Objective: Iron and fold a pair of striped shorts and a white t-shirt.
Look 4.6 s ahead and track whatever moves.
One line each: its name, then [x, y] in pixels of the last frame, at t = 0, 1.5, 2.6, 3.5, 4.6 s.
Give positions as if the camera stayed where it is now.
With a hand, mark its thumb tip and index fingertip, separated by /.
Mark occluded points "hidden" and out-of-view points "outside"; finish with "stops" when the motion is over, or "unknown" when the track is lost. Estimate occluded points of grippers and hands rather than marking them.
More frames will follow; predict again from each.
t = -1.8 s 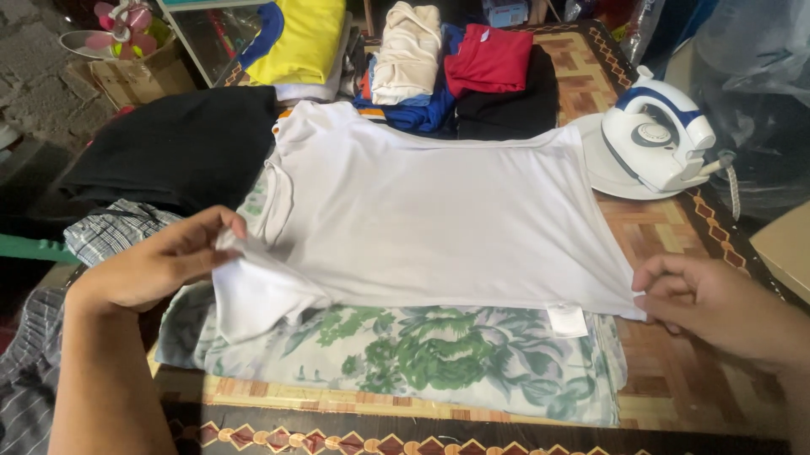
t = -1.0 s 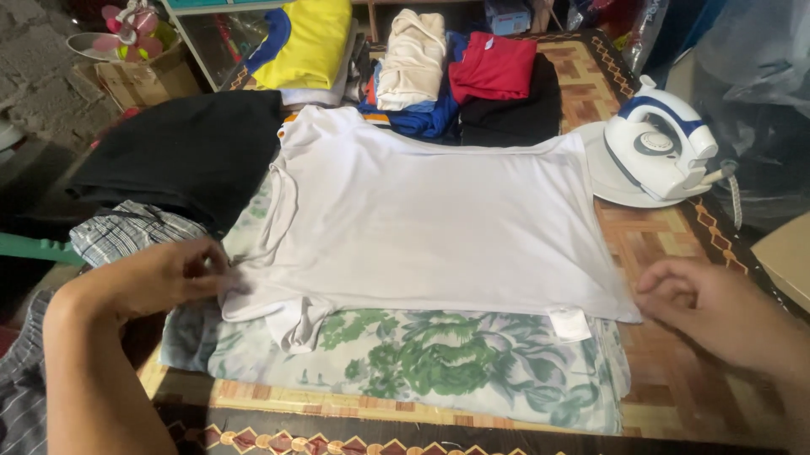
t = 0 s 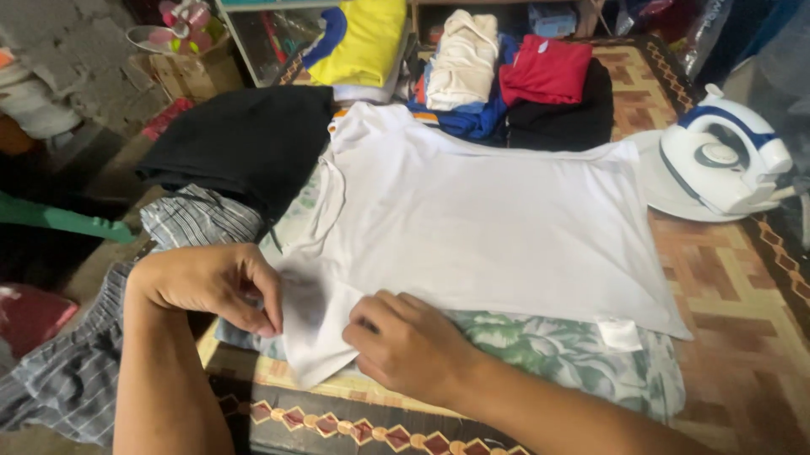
white t-shirt: [481, 230] [458, 230] stops
white and blue iron: [721, 157] [715, 161] [419, 265] [442, 273] [498, 256]
left hand: [264, 335]/[277, 328] [395, 260]/[402, 221] [342, 228]/[341, 198] [338, 223]/[336, 195] [436, 277]/[439, 228]
right hand: [362, 361]/[358, 343] [724, 143]/[731, 156] [412, 247]/[402, 216] [431, 267]/[416, 232] [496, 228]/[496, 196]

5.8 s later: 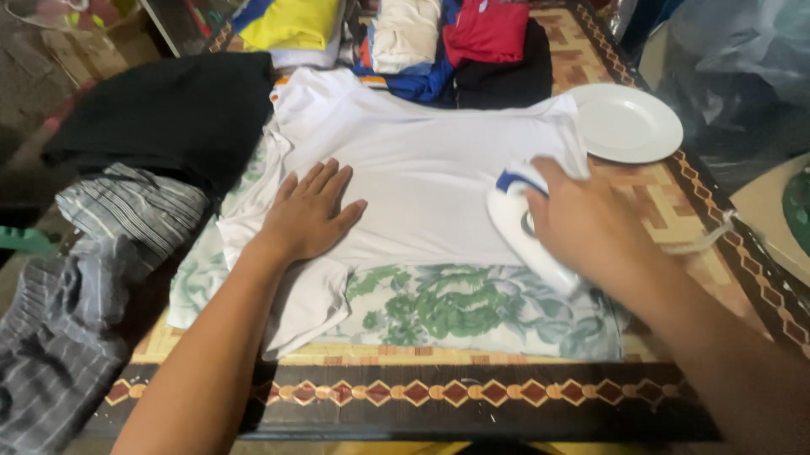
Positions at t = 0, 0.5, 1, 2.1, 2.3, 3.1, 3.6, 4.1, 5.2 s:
white and blue iron: [532, 227] [530, 187] [568, 186] [630, 174] [543, 164] [418, 182] [433, 161] [475, 209] [529, 191]
left hand: [359, 207]/[344, 168] [357, 207]/[342, 167] [357, 205]/[342, 167] [347, 201]/[329, 163] [358, 200]/[338, 165] [355, 197]/[340, 163] [378, 212]/[379, 176] [349, 187]/[337, 155] [343, 193]/[333, 162]
right hand: [526, 195]/[533, 166] [526, 158]/[539, 130] [573, 153]/[584, 126] [614, 132]/[628, 105] [536, 138]/[539, 83] [410, 157]/[411, 118] [426, 134]/[440, 109] [475, 180]/[486, 152] [526, 159]/[546, 135]

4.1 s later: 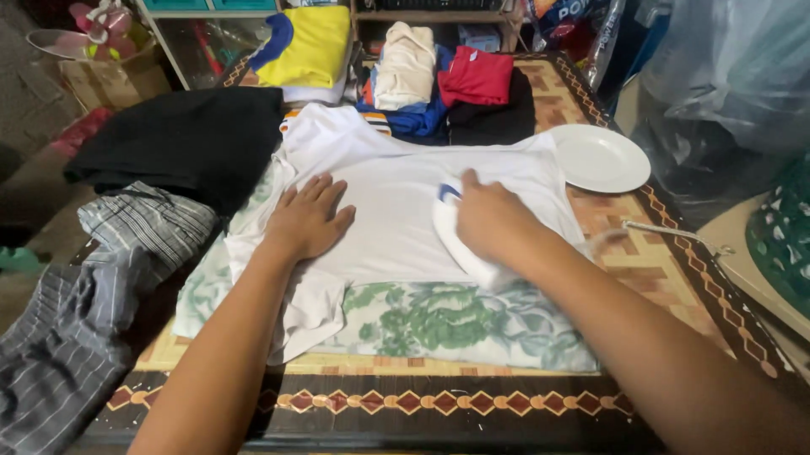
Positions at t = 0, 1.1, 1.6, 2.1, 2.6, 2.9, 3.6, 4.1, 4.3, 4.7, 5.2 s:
white and blue iron: [464, 235] [513, 221] [513, 169] [539, 213] [531, 188] [513, 170] [515, 217] [473, 164] [477, 179] [553, 177] [400, 227]
left hand: [350, 213]/[340, 184] [344, 218]/[336, 189] [340, 216]/[326, 186] [335, 211]/[320, 184] [339, 214]/[325, 190] [333, 211]/[318, 185] [336, 215]/[322, 188] [336, 217]/[322, 185] [333, 215]/[320, 184] [328, 221]/[318, 194] [245, 252]/[227, 241]
right hand: [465, 209]/[475, 185] [510, 193]/[527, 172] [511, 147]/[526, 129] [537, 186]/[553, 165] [528, 163]/[545, 141] [511, 147]/[524, 133] [510, 191]/[518, 166] [469, 143]/[483, 125] [477, 154]/[490, 134] [539, 153]/[551, 141] [390, 211]/[386, 192]

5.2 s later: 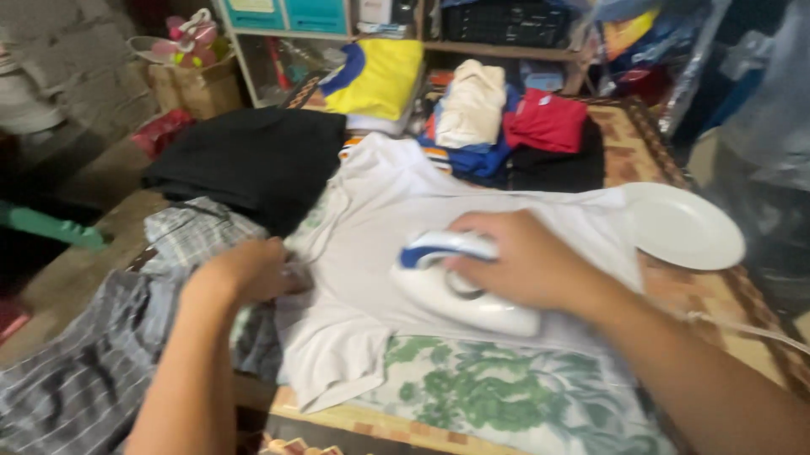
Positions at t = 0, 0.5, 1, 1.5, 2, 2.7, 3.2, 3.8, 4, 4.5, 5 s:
white t-shirt: [462, 259] [464, 253] [457, 249] [469, 244] [467, 251] [470, 255] [470, 259] [474, 257] stops
white and blue iron: [462, 284] [335, 263] [416, 294] [335, 267] [496, 294] [419, 264] [441, 264] [397, 235] [421, 278] [380, 223] [386, 218]
left hand: [295, 276]/[278, 262] [262, 282]/[255, 287] [271, 263]/[263, 281] [276, 263]/[262, 277] [279, 274]/[266, 281] [292, 269]/[274, 267] [345, 249]/[315, 233] [333, 228]/[317, 227] [340, 225]/[323, 227] [340, 228]/[324, 226] [335, 230]/[323, 223]
right hand: [455, 266]/[452, 243] [321, 253]/[324, 233] [407, 289]/[394, 269] [319, 263]/[313, 244] [485, 275]/[484, 249] [400, 253]/[404, 236] [434, 245]/[443, 224] [391, 216]/[402, 201] [406, 257]/[418, 236] [381, 202]/[391, 189] [380, 194]/[389, 182]

